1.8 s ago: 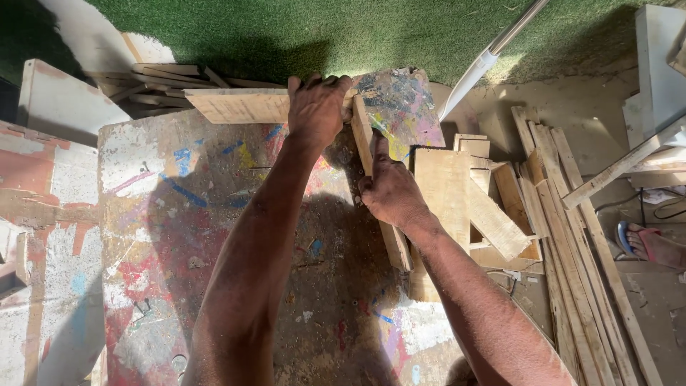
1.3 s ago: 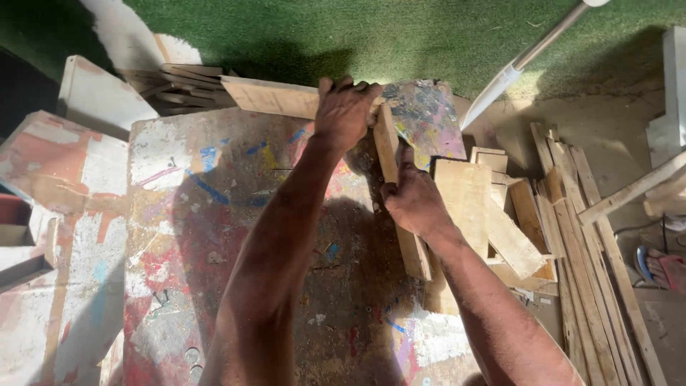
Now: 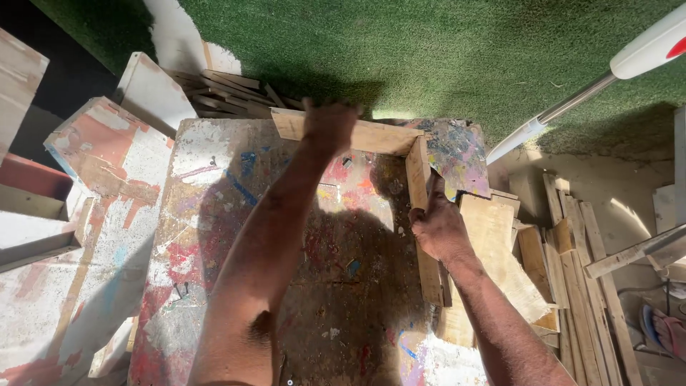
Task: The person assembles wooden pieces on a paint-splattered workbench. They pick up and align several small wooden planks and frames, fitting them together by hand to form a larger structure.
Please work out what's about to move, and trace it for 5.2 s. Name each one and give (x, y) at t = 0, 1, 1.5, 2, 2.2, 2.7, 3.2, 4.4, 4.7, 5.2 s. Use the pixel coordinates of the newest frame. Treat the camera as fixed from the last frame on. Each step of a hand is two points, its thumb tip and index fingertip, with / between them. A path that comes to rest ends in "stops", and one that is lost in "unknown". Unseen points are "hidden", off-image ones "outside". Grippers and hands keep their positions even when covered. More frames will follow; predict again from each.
short wooden plank: (347, 133) (350, 119) (349, 120) (351, 118) (351, 118) (348, 117) (348, 119) (351, 122) (352, 119) (287, 81)
short wooden plank: (427, 220) (424, 207) (421, 199) (422, 192) (423, 190) (421, 191) (421, 194) (423, 217) stops
left hand: (342, 131)/(352, 119) (340, 123)/(348, 110) (333, 122)/(359, 98) (335, 125)/(356, 99) (336, 124)/(358, 94) (336, 127)/(351, 101) (329, 120)/(354, 96) (340, 129)/(355, 108) (331, 117)/(351, 107) (280, 95)/(278, 72)
right hand: (416, 210)/(425, 194) (411, 199)/(421, 191) (406, 195)/(428, 155) (410, 187)/(426, 149) (409, 186)/(421, 151) (412, 184)/(418, 172) (422, 185)/(419, 166) (415, 210)/(421, 201) (412, 215)/(419, 205) (415, 210)/(425, 194)

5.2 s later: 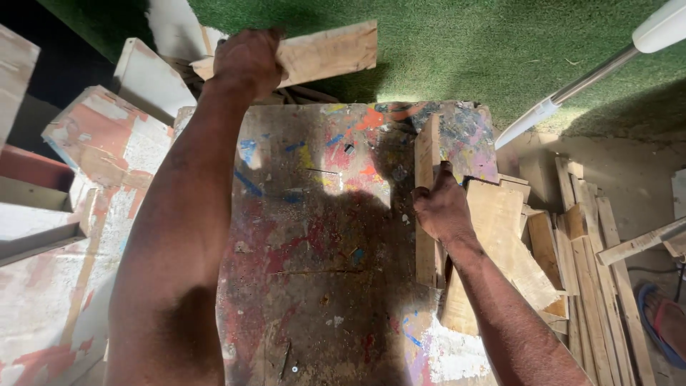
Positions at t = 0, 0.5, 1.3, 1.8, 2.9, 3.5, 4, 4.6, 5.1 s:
short wooden plank: (289, 60) (190, 127) (178, 209) (186, 201) (187, 194) (197, 200) (194, 199) (205, 195) (217, 187)
short wooden plank: (429, 199) (433, 200) (441, 197) (445, 196) (468, 184) (453, 189) (451, 202) (456, 199) (448, 205)
left hand: (282, 75)/(281, 50) (192, 144)/(173, 111) (180, 238)/(183, 225) (193, 221)/(193, 208) (187, 207)/(189, 193) (199, 210)/(206, 209) (192, 220)/(199, 218) (211, 219)/(224, 216) (221, 221)/(225, 221)
right hand: (423, 191)/(433, 175) (423, 191)/(430, 172) (435, 189)/(445, 176) (435, 187)/(450, 175) (475, 183)/(472, 173) (454, 187)/(452, 189) (459, 195)/(452, 200) (457, 199)/(449, 185) (437, 197)/(456, 184)

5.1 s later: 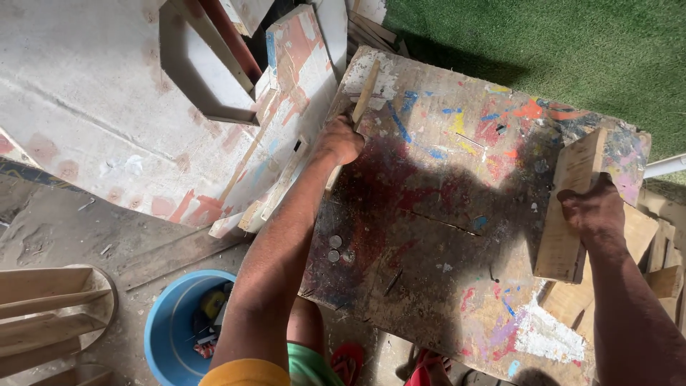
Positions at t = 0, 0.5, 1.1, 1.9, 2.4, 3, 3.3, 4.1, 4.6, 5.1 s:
left hand: (345, 152)/(346, 154) (354, 133)/(357, 133) (356, 132)/(352, 124) (347, 138)/(346, 132) (341, 136)/(340, 128) (343, 133)/(340, 124) stops
right hand: (564, 195)/(587, 190) (567, 194)/(585, 189) (568, 196)/(592, 189) (583, 199)/(593, 194) (586, 190)/(590, 187) (582, 205)/(589, 203) (590, 210)/(582, 206) (574, 194)/(593, 190) stops

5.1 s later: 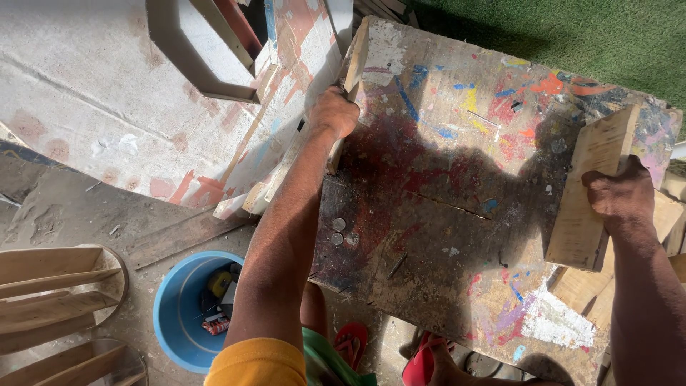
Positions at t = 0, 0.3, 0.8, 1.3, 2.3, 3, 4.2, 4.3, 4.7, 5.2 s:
short wooden plank: (348, 92) (348, 92) (347, 95) (349, 88) (367, 268) (447, 290) (490, 241) (490, 245) stops
short wooden plank: (592, 189) (591, 187) (591, 187) (587, 181) (602, 215) (602, 215) (624, 191) (630, 200) (592, 169) (587, 161)
left hand: (347, 112)/(344, 100) (347, 112)/(344, 101) (343, 112)/(341, 103) (351, 111)/(345, 79) (382, 294)/(347, 252) (449, 308)/(453, 263) (486, 255)/(485, 234) (479, 255)/(484, 232) (474, 263)/(476, 240) (480, 270)/(471, 248)
right hand: (589, 178)/(611, 172) (588, 175)/(609, 173) (593, 179)/(610, 173) (598, 173)/(606, 170) (606, 284)/(641, 260) (484, 334)/(501, 315) (572, 282)/(588, 242) (580, 270)/(595, 231) (579, 211)/(568, 205) (542, 208)/(545, 213)

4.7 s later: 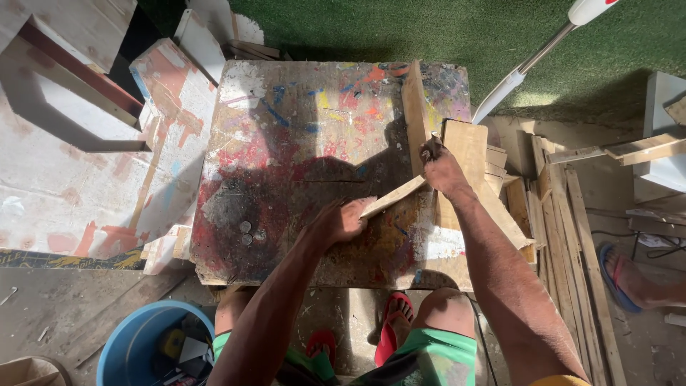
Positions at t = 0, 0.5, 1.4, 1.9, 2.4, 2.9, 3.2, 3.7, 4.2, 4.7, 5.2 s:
short wooden plank: (381, 204) (379, 205) (360, 211) (351, 209) (355, 206) (367, 207) (362, 209) (355, 204) (346, 207) (348, 205) (355, 205)
short wooden plank: (416, 120) (415, 117) (418, 117) (427, 117) (410, 115) (415, 115) (411, 113) (419, 106) stops
left hand: (369, 221)/(368, 205) (375, 225)/(367, 212) (303, 243)/(295, 215) (304, 241)/(301, 231) (301, 247)/(297, 233) (312, 239)/(315, 231) (315, 250)/(314, 235) (324, 240)/(320, 218) (324, 242)/(315, 225) (321, 243)/(311, 220) (319, 242)/(318, 228)
right hand: (431, 155)/(423, 154) (410, 164)/(417, 168) (433, 166)/(432, 156) (449, 175)/(454, 169) (433, 167)/(436, 149) (421, 166)/(426, 154) (412, 153)/(416, 154) (409, 157)/(418, 156) (396, 156)/(425, 141) (399, 154)/(422, 146) (409, 155)/(414, 157)

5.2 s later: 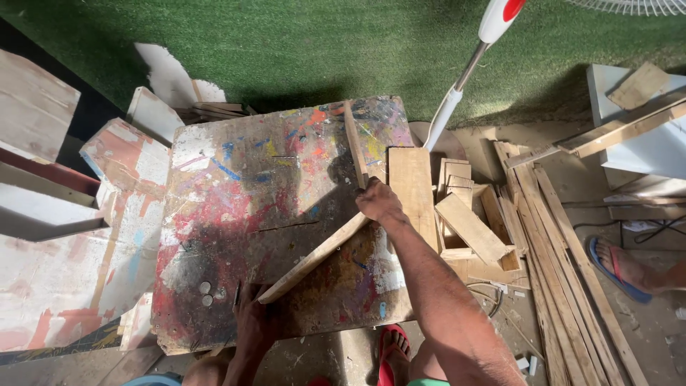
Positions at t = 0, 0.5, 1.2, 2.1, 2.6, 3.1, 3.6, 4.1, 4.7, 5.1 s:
left hand: (281, 304)/(280, 288) (285, 303)/(282, 291) (281, 301)/(282, 288) (288, 308)/(286, 298) (284, 306)/(282, 289) (277, 309)/(274, 295) (268, 307)/(264, 296) (271, 311)/(264, 294) (262, 307)/(267, 292) (267, 311)/(268, 294)
right hand: (359, 200)/(365, 200) (352, 175)/(356, 160) (361, 180)/(363, 170) (365, 177)/(368, 182) (362, 182)/(370, 172) (367, 179)/(369, 185) (353, 189)/(359, 191) (350, 182)/(360, 180) (354, 183)/(359, 181) (364, 179)/(366, 187)

